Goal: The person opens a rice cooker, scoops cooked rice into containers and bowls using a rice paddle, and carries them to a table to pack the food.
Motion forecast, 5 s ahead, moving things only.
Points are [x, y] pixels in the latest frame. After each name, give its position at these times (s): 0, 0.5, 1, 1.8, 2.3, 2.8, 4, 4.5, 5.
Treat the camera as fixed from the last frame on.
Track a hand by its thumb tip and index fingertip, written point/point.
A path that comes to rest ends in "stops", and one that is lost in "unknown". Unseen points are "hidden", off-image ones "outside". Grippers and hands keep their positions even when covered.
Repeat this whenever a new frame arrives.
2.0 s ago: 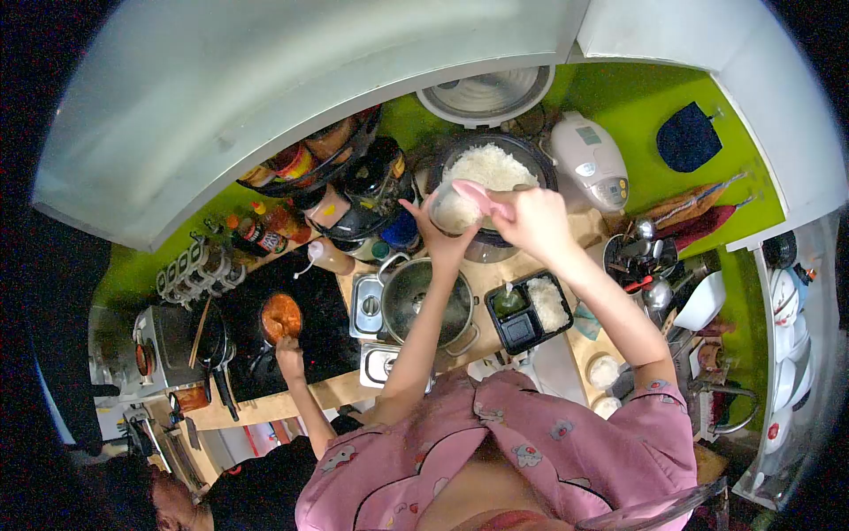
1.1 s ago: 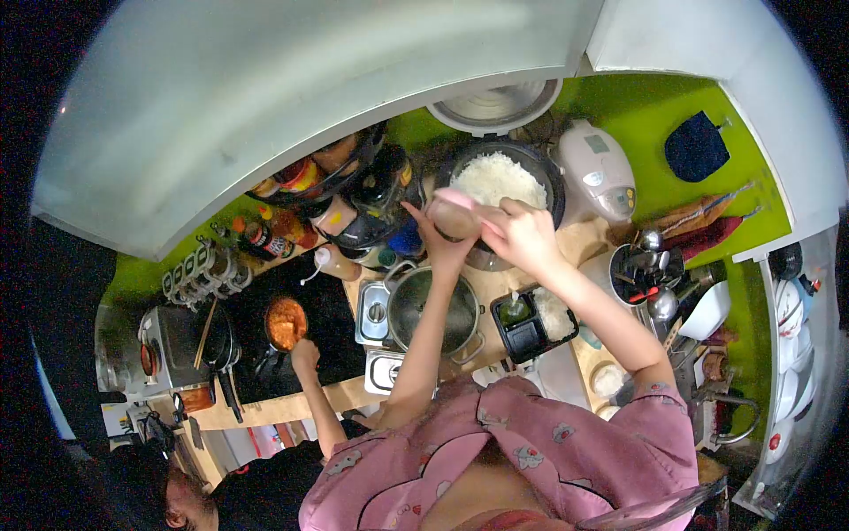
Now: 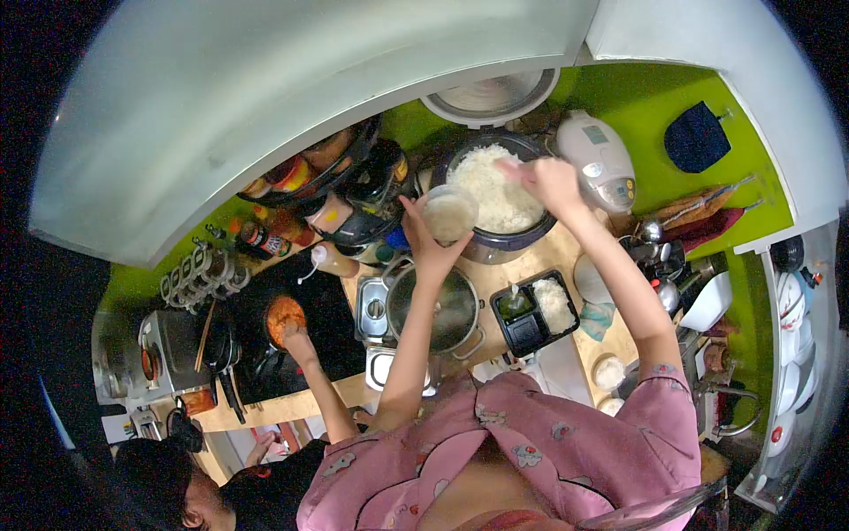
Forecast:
pink rice paddle: [512, 170] [495, 194] [500, 173] [480, 211] [476, 223] [486, 190] hidden [592, 89] [556, 153]
round plastic tub of rice: [448, 214] [432, 234] [442, 224] [454, 218] [456, 218] [457, 220] [460, 211] [439, 277] [399, 350]
rice cooker lid: [490, 96] [490, 96] [490, 96] [490, 96] [490, 96] [490, 96] [490, 96] [502, 98] [496, 185]
left hand: [468, 234]/[399, 198] [454, 252]/[381, 217] [463, 243]/[396, 198] [474, 240]/[400, 201] [472, 242]/[395, 206] [474, 241]/[398, 202] [483, 231]/[414, 194] [461, 295]/[382, 268] [426, 362]/[332, 354]
right hand: [524, 177]/[525, 173] [488, 199]/[504, 201] [517, 173]/[515, 173] [506, 232]/[496, 211] [500, 241]/[490, 220] [503, 211]/[497, 196] [582, 50]/[565, 44] [593, 80]/[585, 91] [542, 175]/[550, 160]

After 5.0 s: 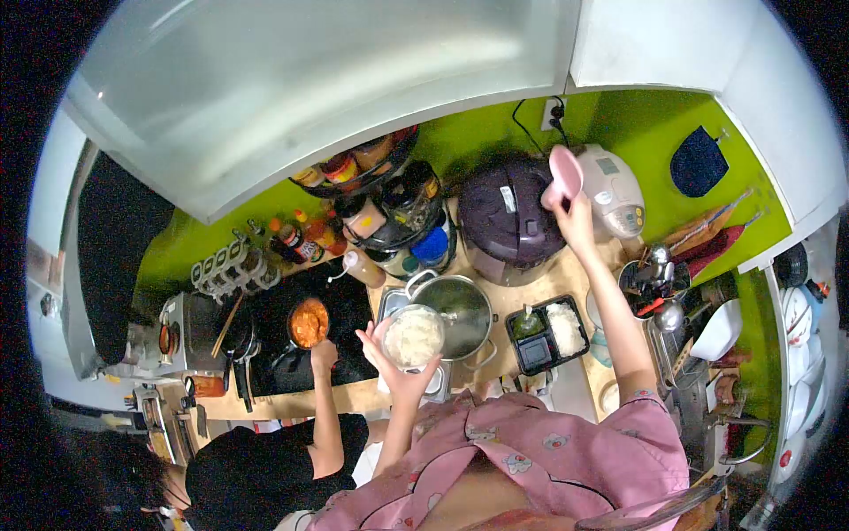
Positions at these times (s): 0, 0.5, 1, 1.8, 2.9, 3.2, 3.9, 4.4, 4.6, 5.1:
round plastic tub of rice: [413, 337] [427, 382] [461, 491] outside outside hidden hidden hidden outside outside
black compartment meal tray: [547, 335] [547, 335] [547, 335] [565, 377] outside outside outside outside outside outside
left hand: [435, 353]/[352, 331] [458, 403]/[367, 396] [490, 509]/[412, 524] outside unknown
right hand: [553, 198]/[560, 185] [569, 314]/[582, 291] [531, 357]/[523, 360] [564, 398]/[565, 385] outside outside outside outside outside outside

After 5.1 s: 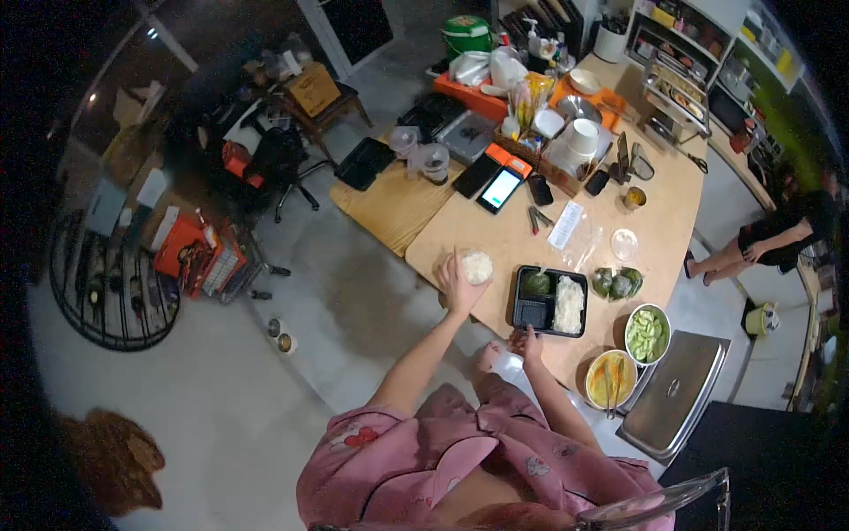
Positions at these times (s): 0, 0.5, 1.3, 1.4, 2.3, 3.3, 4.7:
round plastic tub of rice: [476, 268] [459, 237] [459, 237] [459, 237] [459, 237] [459, 237] hidden
black compartment meal tray: [549, 300] [535, 286] stops
clear empty plastic tub: hidden hidden hidden hidden [595, 165] [605, 285] hidden
left hand: [488, 281]/[453, 247] [431, 243]/[414, 214] [462, 232]/[478, 189] [474, 203]/[481, 162] [456, 164]/[456, 166] [507, 231]/[504, 233] unknown
right hand: [528, 322]/[522, 333] [513, 315]/[501, 319] [507, 306]/[518, 304] [558, 272]/[586, 270] [588, 149]/[593, 150] [594, 292]/[599, 291] unknown

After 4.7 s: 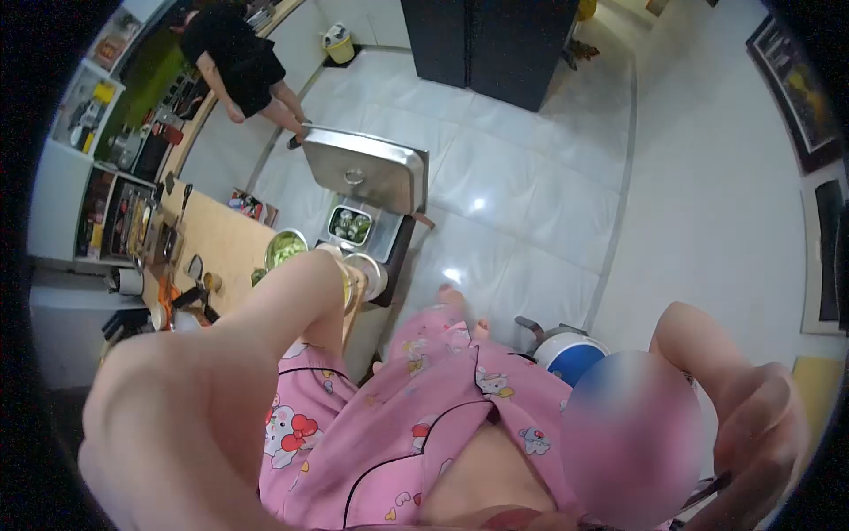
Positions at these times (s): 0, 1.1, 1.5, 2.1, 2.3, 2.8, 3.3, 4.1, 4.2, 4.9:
round plastic tub of rice: hidden outside outside outside outside outside outside outside [412, 5] [427, 121]
round plastic tub of rice: hidden outside outside outside outside outside outside [345, 55] [340, 66] [306, 129]
left hand: [98, 446]/[130, 473] [372, 10]/[367, 16] [318, 5]/[314, 12] outside outside outside outside outside [405, 5]/outside [431, 106]/[424, 127]
right hand: outside outside outside outside outside outside outside [345, 49]/[350, 54] [341, 58]/[342, 67] [317, 117]/[298, 141]

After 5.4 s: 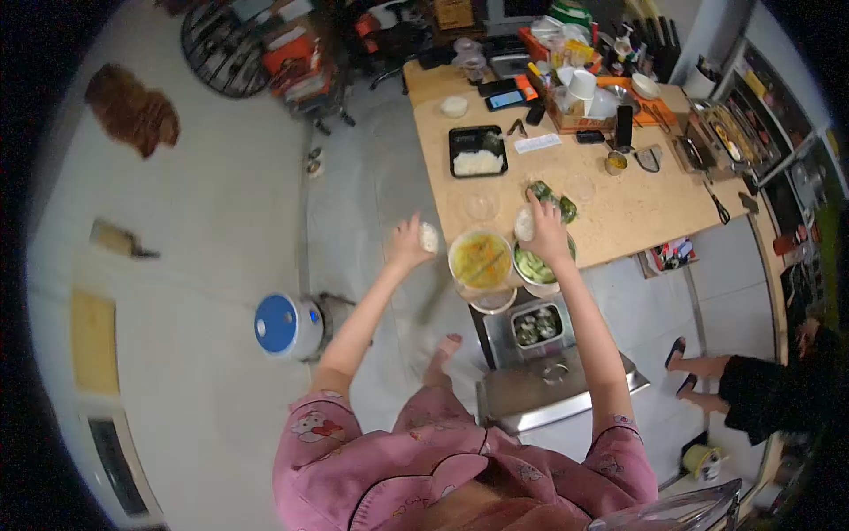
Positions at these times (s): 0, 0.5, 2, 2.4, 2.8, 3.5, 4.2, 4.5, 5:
round plastic tub of rice: [424, 238] [455, 207] hidden hidden hidden hidden hidden hidden [441, 196]
round plastic tub of rice: [527, 226] [508, 204] hidden hidden hidden hidden hidden hidden hidden
left hand: [428, 258]/[414, 213] [457, 220]/[455, 176] [696, 460]/[709, 443] [755, 470]/[759, 467] [775, 464]/[778, 461] unknown
right hand: [524, 243]/[531, 194] [499, 221]/[510, 179] unknown

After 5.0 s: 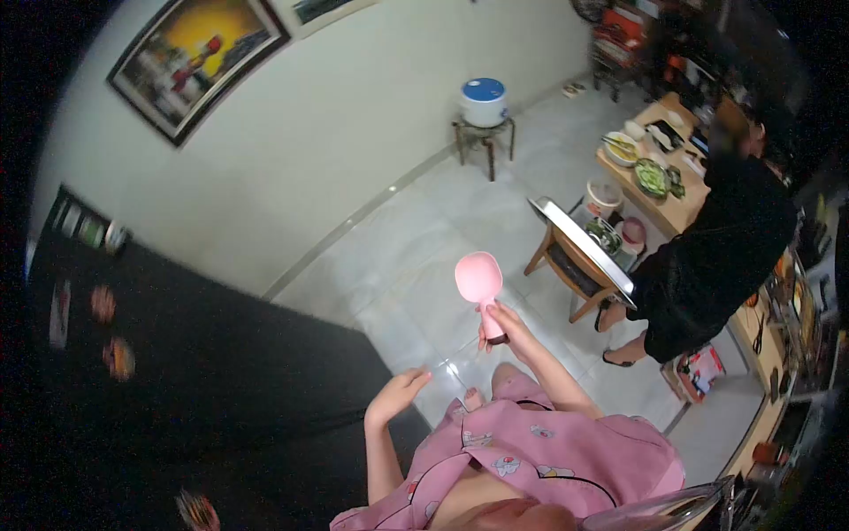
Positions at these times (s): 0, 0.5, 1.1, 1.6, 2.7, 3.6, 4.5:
pink rice paddle: [482, 291] [506, 149] [544, 98] [597, 106] [639, 100] [667, 108] [665, 125]
clear empty plastic tub: hidden hidden [648, 143] [648, 143] [639, 106] [662, 123] [663, 131]
left hand: [428, 377]/[421, 369] [442, 160]/[441, 165] [476, 64]/[476, 71] [581, 64]/[580, 70] [646, 109]/[645, 107] [663, 121]/[659, 119] [663, 128]/[662, 127]
right hand: [491, 306]/[478, 312] [510, 165]/[508, 176] [544, 110]/[543, 116] [592, 116]/[593, 122] [628, 100]/[628, 108] [657, 111]/[660, 117] [663, 135]/[658, 135]

